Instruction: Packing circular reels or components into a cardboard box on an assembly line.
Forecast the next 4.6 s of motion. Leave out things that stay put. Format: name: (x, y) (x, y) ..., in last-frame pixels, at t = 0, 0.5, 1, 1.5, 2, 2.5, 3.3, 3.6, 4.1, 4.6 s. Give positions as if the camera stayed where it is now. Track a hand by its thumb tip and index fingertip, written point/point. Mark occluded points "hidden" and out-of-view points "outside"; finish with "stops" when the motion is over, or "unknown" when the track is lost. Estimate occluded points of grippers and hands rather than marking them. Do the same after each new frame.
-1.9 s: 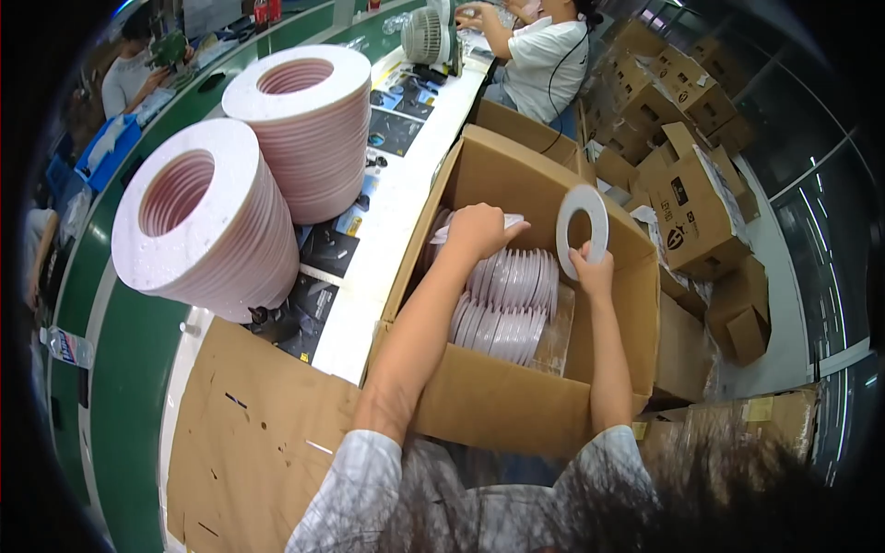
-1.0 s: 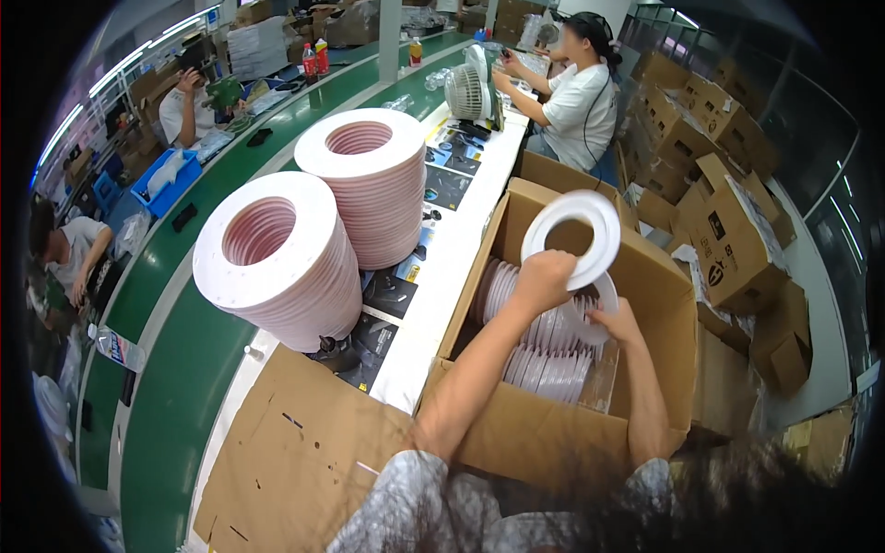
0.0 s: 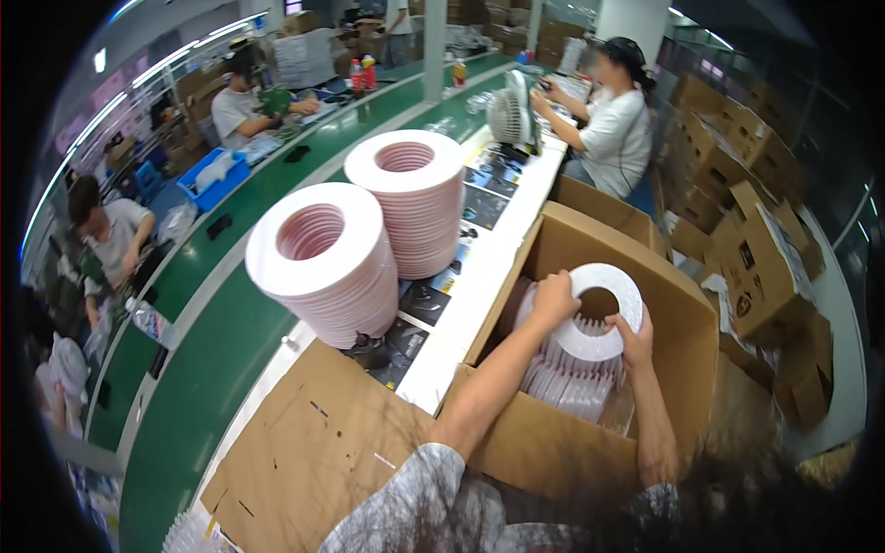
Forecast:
pale pink plastic ring: (596, 314) (550, 206) (394, 156) (385, 158) (378, 155) hidden hidden hidden hidden hidden
pale pink plastic ring: (597, 310) (554, 205) (398, 151) (387, 154) (382, 151) (404, 153) stops
pale pink plastic ring: hidden hidden hidden hidden hidden hidden (615, 324) (622, 322) (594, 297) (583, 303)
pale pink plastic ring: hidden hidden hidden hidden hidden hidden (621, 325) (626, 321) (659, 316) (622, 309)
left hand: (577, 303)/(563, 287) (520, 172)/(520, 160) (368, 145)/(354, 129) (369, 162)/(350, 149) (379, 133)/(355, 115) (575, 343)/(568, 328) (624, 364)/(611, 354) (630, 353)/(623, 344) (588, 293)/(588, 304) (586, 283)/(573, 306)
right hand: (618, 316)/(626, 299) (632, 309)/(617, 296) (611, 321)/(603, 312) (602, 325)/(595, 316) (597, 325)/(590, 320) (590, 366)/(595, 377) (640, 319)/(626, 321) (657, 318)/(642, 316) (691, 318)/(679, 314) (639, 318)/(643, 319)

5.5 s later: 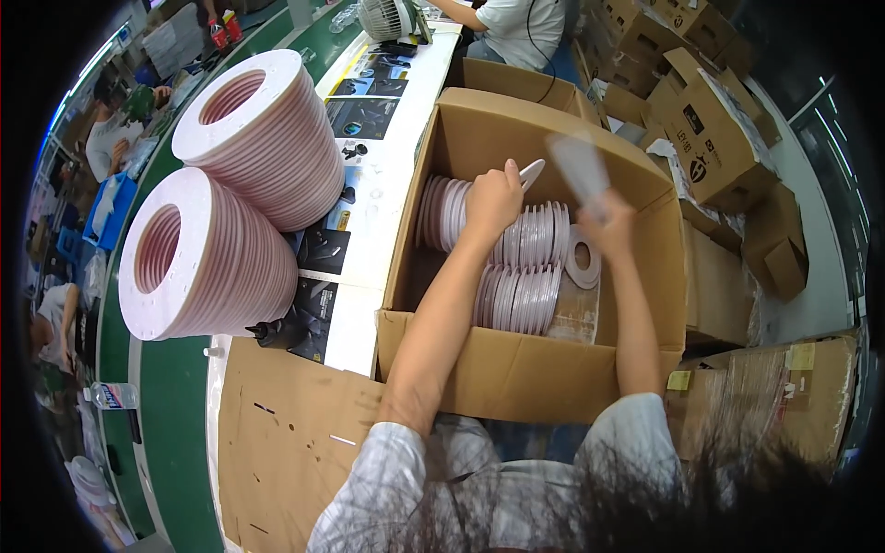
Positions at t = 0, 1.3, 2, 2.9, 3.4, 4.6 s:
pale pink plastic ring: (524, 178) (522, 147) (549, 201) (149, 214) (169, 230) hidden
pale pink plastic ring: (581, 174) (597, 195) (551, 197) (139, 216) (160, 234) (150, 244)
pale pink plastic ring: (582, 257) (582, 257) (582, 257) (582, 257) (582, 257) (604, 261)
left hand: (510, 162)/(504, 192) (530, 152)/(513, 156) (517, 179)/(502, 172) (114, 220)/(97, 194) (139, 234)/(118, 234) (512, 267)/(515, 263)
right hand: (591, 205)/(597, 204) (615, 194)/(608, 200) (583, 194)/(584, 179) (564, 192)/(561, 187) (550, 209)/(547, 216) (594, 273)/(598, 264)

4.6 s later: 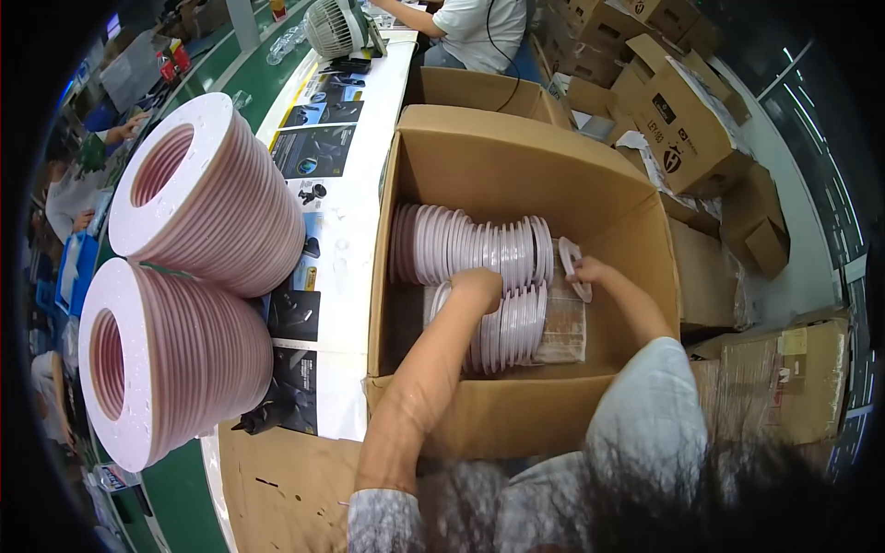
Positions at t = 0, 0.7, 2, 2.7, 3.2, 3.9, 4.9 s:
pale pink plastic ring: hidden (504, 245) (462, 216) (457, 215) (452, 218) (498, 220) (456, 211)
pale pink plastic ring: (575, 270) (512, 251) (520, 224) (538, 214) (516, 236) (532, 268) (531, 221)
left hand: (485, 299)/(487, 293) (534, 273)/(523, 268) (473, 242)/(452, 236) (466, 236)/(443, 231) (465, 242)/(443, 238) (481, 233)/(476, 229) (443, 196)/(446, 206)
right hand: (566, 283)/(568, 272) (543, 224)/(519, 227) (543, 234)/(550, 229) (536, 247)/(540, 241) (526, 247)/(534, 243) (514, 259)/(521, 250) (556, 211)/(541, 210)

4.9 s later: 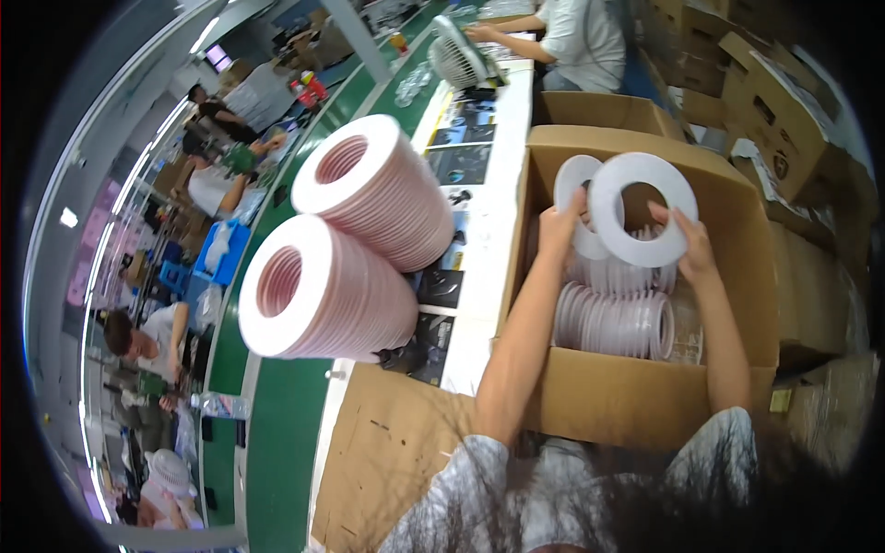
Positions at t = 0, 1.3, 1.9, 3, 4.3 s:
pale pink plastic ring: (589, 207) (433, 105) (335, 164) (304, 164) hidden
pale pink plastic ring: (643, 210) (437, 98) (335, 158) (307, 158) (350, 145)
left hand: (576, 194)/(581, 204) (390, 84)/(376, 70) (325, 161)/(312, 160) (297, 179)/(296, 181) (602, 291)/(601, 287)
right hand: (672, 208)/(661, 209) (667, 212)/(638, 205) (640, 227)/(621, 239) (629, 243)/(616, 254) (648, 297)/(655, 315)

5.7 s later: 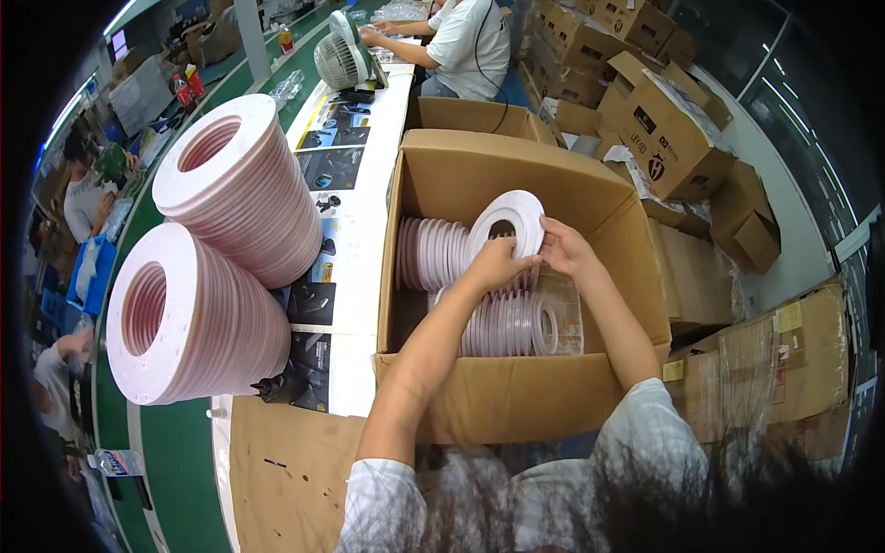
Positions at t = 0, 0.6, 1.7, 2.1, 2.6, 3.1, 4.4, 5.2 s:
pale pink plastic ring: (503, 236) (477, 216) (462, 227) (458, 219) (463, 219) (457, 168) (490, 210) (415, 187)
pale pink plastic ring: (509, 234) (610, 190) (499, 228) (510, 199) (493, 221) (531, 251) (489, 208) (410, 178)
left hand: (536, 262)/(518, 255) (488, 232)/(478, 231) (469, 239)/(440, 209) (470, 235)/(436, 199) (470, 233)/(441, 197) (470, 213)/(457, 195) (449, 186)/(477, 198) (440, 267)/(416, 226)
right hand: (542, 216)/(531, 218) (589, 194)/(589, 198) (516, 241)/(525, 239) (522, 237)/(529, 234) (522, 230)/(528, 231) (522, 246)/(527, 238) (529, 208)/(521, 195) (534, 207)/(507, 213)

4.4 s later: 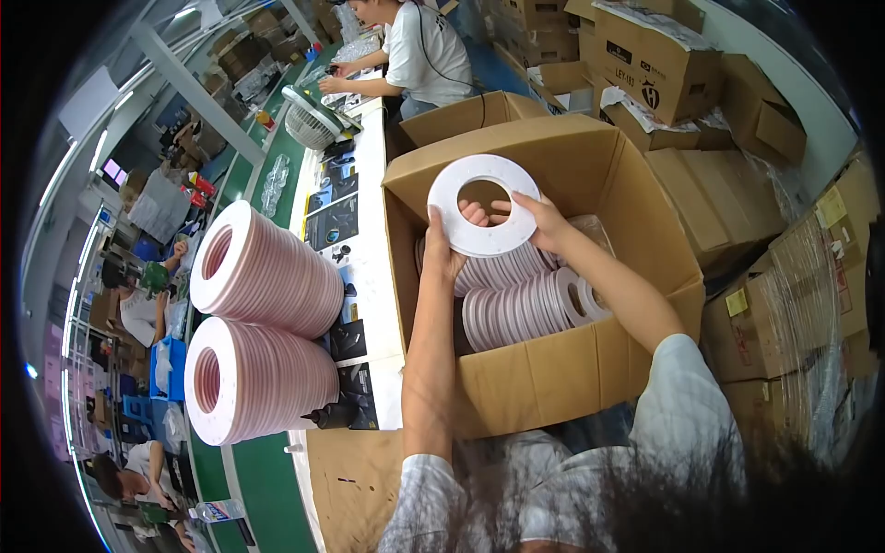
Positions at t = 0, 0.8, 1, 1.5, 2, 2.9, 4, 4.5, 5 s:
pale pink plastic ring: (481, 207) (364, 230) (208, 303) (206, 372) (207, 374) hidden hidden hidden hidden
pale pink plastic ring: (484, 205) (375, 214) (226, 278) (211, 359) (208, 366) (207, 375) stops
pale pink plastic ring: hidden hidden hidden hidden hidden hidden (497, 226) (470, 218) (462, 230)
pale pink plastic ring: hidden hidden hidden hidden hidden (581, 228) (503, 222) (582, 150) (495, 197)
left hand: (432, 202)/(467, 200) (409, 286)/(380, 258) (261, 340)/(223, 328) (241, 386)/(216, 387) (247, 400)/(209, 400) (529, 282)/(519, 277) (523, 241)/(516, 245) (484, 217)/(480, 234) (474, 240)/(458, 244)
right hand: (516, 192)/(509, 181) (517, 190)/(495, 205) (515, 202)/(503, 216) (510, 207)/(501, 220) (507, 216)/(501, 230) (590, 224)/(593, 215) (513, 203)/(508, 205) (598, 135)/(587, 150) (520, 215)/(523, 212)

